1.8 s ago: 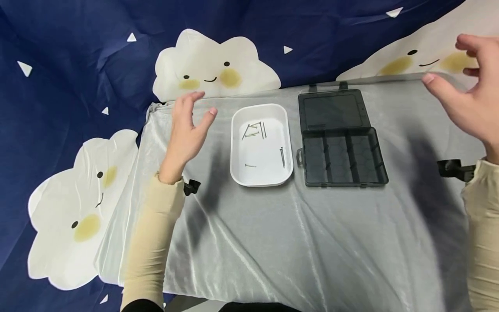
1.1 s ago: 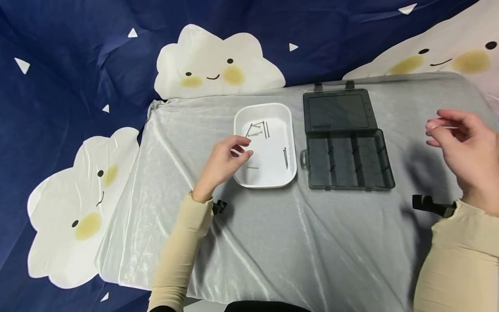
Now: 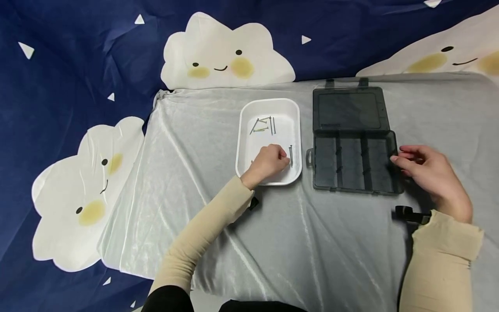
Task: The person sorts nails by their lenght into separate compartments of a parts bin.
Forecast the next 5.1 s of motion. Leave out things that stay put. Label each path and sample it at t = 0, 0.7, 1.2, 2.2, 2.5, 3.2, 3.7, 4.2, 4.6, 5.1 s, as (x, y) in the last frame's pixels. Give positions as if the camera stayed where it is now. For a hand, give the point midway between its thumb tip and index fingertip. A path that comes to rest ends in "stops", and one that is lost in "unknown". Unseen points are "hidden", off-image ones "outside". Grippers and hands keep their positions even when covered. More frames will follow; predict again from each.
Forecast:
long dark nail: (290, 155) (290, 154) (288, 154) (284, 156) (284, 155) (283, 155) (285, 154) (287, 150) (293, 146) (310, 141)
left hand: (291, 160) (295, 163) (294, 162) (285, 163) (285, 164) (287, 164) (289, 162) (293, 157) (299, 153) (317, 149)
right hand: (401, 151) (396, 159) (397, 158) (400, 164) stops

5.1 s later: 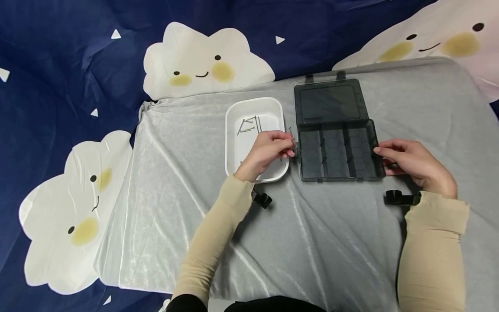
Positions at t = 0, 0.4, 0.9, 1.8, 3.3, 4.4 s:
long dark nail: (292, 136) (304, 137) (306, 136) (314, 149) stops
left hand: (299, 143) (310, 140) (312, 138) (312, 138) (281, 146) (282, 153)

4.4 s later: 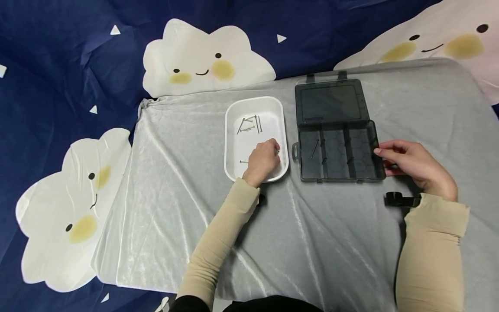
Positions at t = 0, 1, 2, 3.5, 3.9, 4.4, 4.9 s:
long dark nail: (278, 151) (277, 155) (277, 153) (273, 149) (274, 144) (277, 142) (291, 141)
left hand: (282, 153) (283, 158) (284, 158) (280, 147) (280, 143) (284, 141) (298, 139)

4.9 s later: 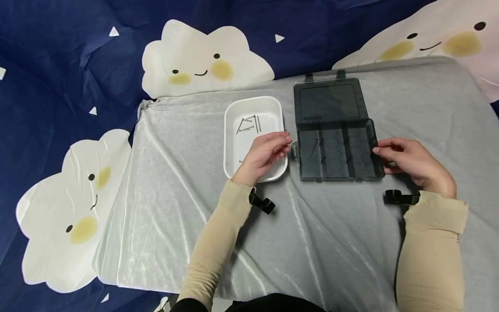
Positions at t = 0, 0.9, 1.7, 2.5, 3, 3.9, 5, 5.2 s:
long dark nail: (289, 140) (306, 146) (307, 150) stops
left hand: (296, 138) (312, 141) (310, 142) (263, 134) (249, 115) (248, 119) (250, 126) (251, 127)

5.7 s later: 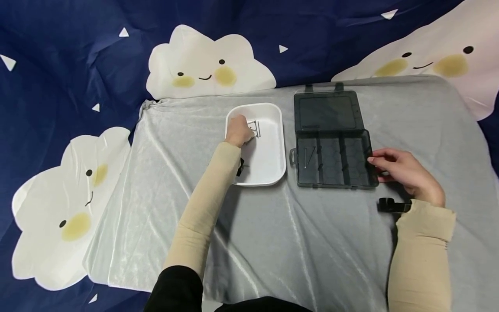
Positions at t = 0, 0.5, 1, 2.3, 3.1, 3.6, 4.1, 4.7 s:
long dark nail: hidden (252, 130) (258, 126) (293, 147) (309, 160) (313, 157) (314, 158) (315, 174)
left hand: (253, 133) (255, 132) (265, 126) (298, 148) (315, 160) stops

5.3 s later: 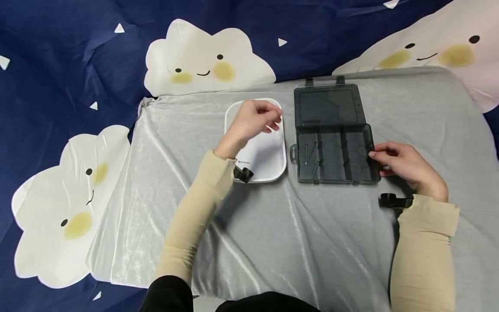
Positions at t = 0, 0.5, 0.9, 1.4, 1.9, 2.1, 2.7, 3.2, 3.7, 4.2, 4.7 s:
long dark nail: (257, 124) (257, 124) hidden hidden hidden hidden (260, 127) (262, 126) (263, 125) (266, 120) (275, 118)
left hand: (286, 116) (265, 109) (262, 119) (261, 123) (261, 123) (260, 124) (264, 129) (267, 128) (270, 126) (274, 122) (282, 120)

